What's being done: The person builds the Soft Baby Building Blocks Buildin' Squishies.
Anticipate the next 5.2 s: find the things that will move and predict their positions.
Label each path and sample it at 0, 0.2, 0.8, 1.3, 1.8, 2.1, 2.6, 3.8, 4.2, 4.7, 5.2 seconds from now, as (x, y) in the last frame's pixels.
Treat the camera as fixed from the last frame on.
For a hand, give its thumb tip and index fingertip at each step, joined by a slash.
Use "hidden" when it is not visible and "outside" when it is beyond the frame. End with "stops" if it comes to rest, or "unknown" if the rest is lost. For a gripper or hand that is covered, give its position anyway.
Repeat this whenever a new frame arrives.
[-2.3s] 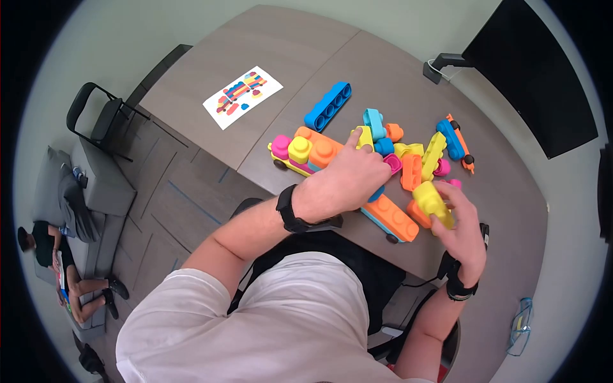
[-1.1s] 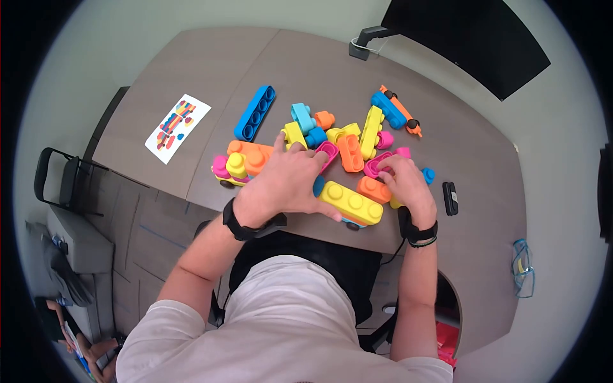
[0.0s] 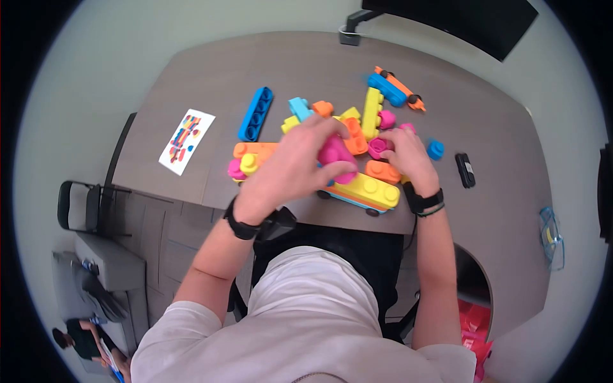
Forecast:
pink two-stud block: (338, 159) (348, 170) (349, 175) (337, 174) (322, 170) stops
pink two-stud block: (380, 148) (385, 137) (399, 149) (368, 183) (354, 175) (359, 176) (381, 176) (370, 185) stops
long blue four-stud block: (256, 114) (256, 114) (256, 114) (256, 114) (256, 114) (256, 114) (257, 111) (338, 123) (376, 156) (365, 162) (367, 166)
left hand: (349, 162)/(343, 135) (356, 153)/(350, 150) (345, 154)/(330, 155) (340, 154)/(326, 153) (328, 150)/(315, 148) (312, 141)/(302, 141) (254, 121)/(251, 129) (296, 135)/(297, 111) (324, 154)/(322, 137) (324, 166)/(325, 140) (325, 170)/(326, 151)
right hand: (384, 151)/(381, 133) (392, 129)/(385, 114) (394, 162)/(398, 133) (369, 197)/(373, 165) (359, 187)/(360, 159) (364, 187)/(365, 159) (388, 189)/(394, 163) (353, 160)/(357, 112) (399, 183)/(394, 152) (390, 183)/(384, 158) (392, 186)/(385, 158)

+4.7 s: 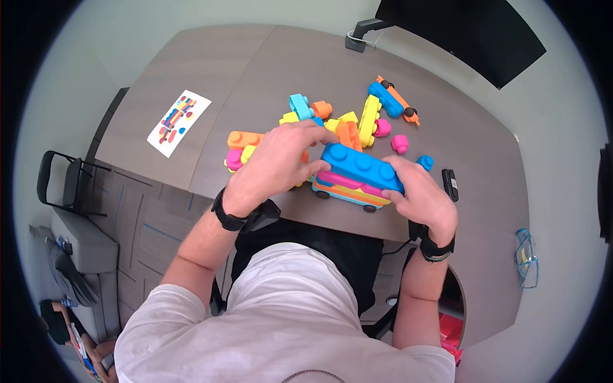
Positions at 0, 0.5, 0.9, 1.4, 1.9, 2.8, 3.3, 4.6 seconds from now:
toy train car with yellow wheeled base: (241, 159) (241, 159) (241, 159) (303, 173) (327, 178) (303, 180) (303, 180) (184, 167)
toy train car with light blue wheeled base: (348, 197) (348, 197) (346, 196) (379, 198) (394, 195) (360, 191) (340, 188) (288, 174)
long yellow block: (354, 193) (354, 193) (353, 192) (385, 195) (404, 191) (370, 188) (345, 183) (293, 168)
pink two-stud block: (335, 179) (335, 179) (337, 179) (366, 183) (389, 184) (352, 179) (330, 174) (276, 157)
pink two-stud block: (370, 190) (370, 190) (367, 189) (400, 190) (416, 187) (381, 183) (362, 179) (319, 168)
long blue four-stud block: (362, 167) (364, 171) (356, 167) (392, 172) (407, 171) (367, 162) (356, 161) (315, 147)
small orange one-stud block: (322, 109) (322, 109) (322, 109) (322, 109) (324, 110) (356, 147) (329, 144) (273, 124)
left hand: (326, 165)/(331, 140) (326, 170)/(330, 150) (324, 163)/(327, 144) (275, 113)/(276, 97) (320, 108)/(319, 98) (345, 149)/(367, 126) (315, 155)/(339, 131) (256, 136)/(270, 107)
right hand: (385, 189)/(382, 165) (387, 193)/(383, 165) (375, 192)/(380, 171) (413, 192)/(415, 166) (433, 186)/(430, 163) (395, 181)/(397, 160) (367, 183)/(375, 156) (432, 114)/(430, 111)

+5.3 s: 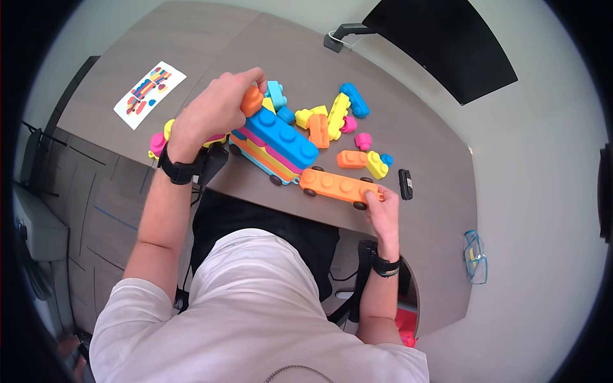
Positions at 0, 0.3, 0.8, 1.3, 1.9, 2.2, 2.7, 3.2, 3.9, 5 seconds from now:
toy train car with yellow wheeled base: (165, 139) (161, 140) (163, 139) (165, 136) (167, 132) (160, 139) (209, 129) (214, 130) (223, 133) (208, 118)
toy train car with light blue wheeled base: (259, 163) (258, 161) (257, 162) (256, 161) (260, 158) (261, 156) (261, 158) (270, 162) (274, 161) (296, 166)
long yellow block: (268, 158) (267, 156) (265, 156) (265, 154) (267, 152) (268, 150) (269, 151) (278, 156) (282, 155) (270, 147)
pink two-stud block: (253, 138) (251, 135) (251, 136) (251, 136) (253, 134) (255, 132) (248, 130) (256, 136) (267, 136) (248, 125)
pink two-stud block: (286, 165) (285, 158) (285, 158) (286, 158) (286, 153) (287, 153) (286, 154) (297, 158) (302, 157) (305, 157)
long blue four-stud block: (280, 135) (278, 132) (280, 132) (281, 133) (282, 130) (281, 130) (277, 130) (289, 135) (291, 132) (318, 133)
small orange one-stud block: (251, 101) (246, 98) (248, 97) (251, 98) (251, 97) (250, 96) (245, 99) (257, 104) (270, 104) (255, 97)
left hand: (234, 108)/(256, 86) (231, 106)/(252, 84) (233, 106)/(252, 82) (235, 105)/(255, 82) (238, 105)/(255, 80) (233, 106)/(254, 78) (215, 128)/(218, 92) (216, 118)/(227, 102) (226, 120)/(237, 107) (211, 108)/(225, 92)
right hand: (366, 188)/(362, 187) (368, 186)/(364, 185) (369, 187)/(361, 185) (367, 188)/(360, 185) (365, 187)/(358, 186) (365, 185)/(360, 188) (363, 185)/(358, 190) (369, 185)/(366, 187) (370, 190)/(383, 183) (358, 195)/(366, 188)

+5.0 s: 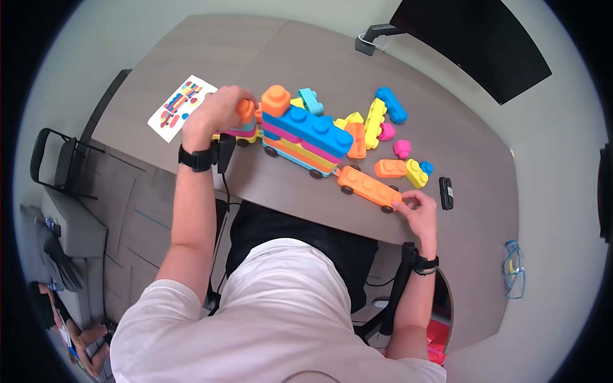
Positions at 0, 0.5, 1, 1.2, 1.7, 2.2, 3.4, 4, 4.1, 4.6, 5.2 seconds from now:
toy train car with yellow wheeled base: (239, 127) (215, 130) stops
orange wheeled base: (369, 189) (383, 198) (383, 198) (383, 198) (383, 198) (383, 198) (383, 198) (402, 216) (398, 214) (390, 210) (392, 208)
blue three-stud block: (391, 105) (391, 105) (414, 105) (406, 131) (374, 182) (378, 178) (384, 192) (401, 202) (378, 188) (371, 183) (391, 195)
small yellow one-stud block: (341, 124) (341, 124) (341, 124) (341, 124) (341, 124) (341, 124) (368, 139) (416, 161) (417, 193) (406, 202) (405, 201)
left hand: (242, 117)/(255, 101) (320, 147)/(344, 90) (337, 187)/(354, 145) (331, 174)/(349, 143) (331, 169)/(351, 142) (336, 170)/(349, 139) (340, 162)/(347, 138) (394, 200)/(406, 179) (390, 205)/(405, 187) (376, 195)/(386, 179) (382, 200)/(392, 180)
right hand: (396, 202)/(404, 194) (422, 119)/(424, 109) (414, 117)/(422, 99) (415, 145)/(405, 120) (387, 185)/(377, 169) (387, 176)/(383, 167) (379, 148)/(374, 128) (418, 164)/(421, 144) (420, 197)/(424, 177) (410, 209)/(411, 189) (405, 209)/(409, 191)

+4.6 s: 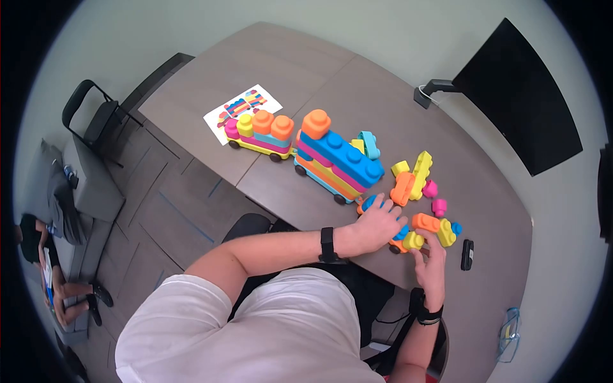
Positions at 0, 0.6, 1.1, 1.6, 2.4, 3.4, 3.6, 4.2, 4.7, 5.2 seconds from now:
blue three-stud block: (385, 217) (400, 232) (395, 228) (391, 239) stops
orange three-stud block: hidden hidden (327, 142) (327, 142) (474, 203) (464, 215) stops
orange two-stud block: (402, 189) (402, 189) (402, 189) (402, 189) (402, 189) (425, 181) (430, 180) (407, 222) (405, 223) (392, 212)
orange two-stud block: (426, 223) (426, 223) (426, 223) (426, 223) (426, 223) (423, 223) (424, 224) (423, 236) (411, 236) (413, 238)
left hand: (387, 228)/(399, 216) (391, 234)/(404, 218) (390, 231)/(403, 204) (377, 225)/(393, 210) (392, 238)/(406, 211) (406, 185)/(407, 171) (419, 186)/(419, 163) (383, 221)/(407, 205) (387, 221)/(403, 203) (386, 226)/(403, 209)
right hand: (414, 247)/(419, 229) (410, 248)/(417, 231) (413, 231)/(422, 200) (356, 154)/(354, 132) (475, 216)/(482, 210) (427, 235)/(427, 212) (429, 231)/(431, 214) (424, 246)/(430, 222) (408, 245)/(417, 223) (411, 243)/(416, 223)

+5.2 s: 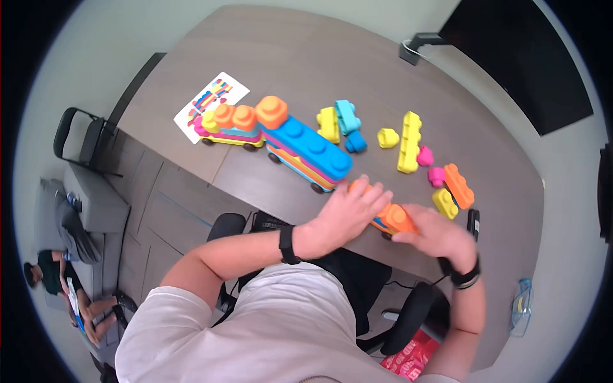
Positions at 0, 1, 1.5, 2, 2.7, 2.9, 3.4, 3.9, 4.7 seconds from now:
small yellow one-stud block: (388, 138) (388, 138) (388, 138) (387, 138) (405, 213) (399, 212) (391, 207) (396, 208) (396, 208)
yellow two-stud block: (329, 124) (403, 135) (389, 192) (377, 193) (382, 197) (382, 197) (372, 196) (372, 194) (377, 195)
small blue one-stud block: (355, 142) (355, 142) (355, 142) (355, 142) (355, 142) (355, 142) (355, 142) (355, 142) (427, 180)
left hand: (368, 207)/(385, 187) (370, 213)/(398, 175) (362, 198)/(398, 177) (358, 198)/(384, 180) (367, 196)/(381, 183) (366, 196)/(382, 184) (360, 195)/(368, 178) (360, 194)/(369, 178) (365, 191)/(371, 185)
right hand: (396, 226)/(403, 201) (401, 150)/(396, 124) (430, 196)/(437, 175) (390, 145)/(389, 125) (390, 223)/(402, 196) (379, 218)/(392, 190) (367, 208)/(387, 190) (386, 154)/(386, 135) (425, 188)/(434, 166)

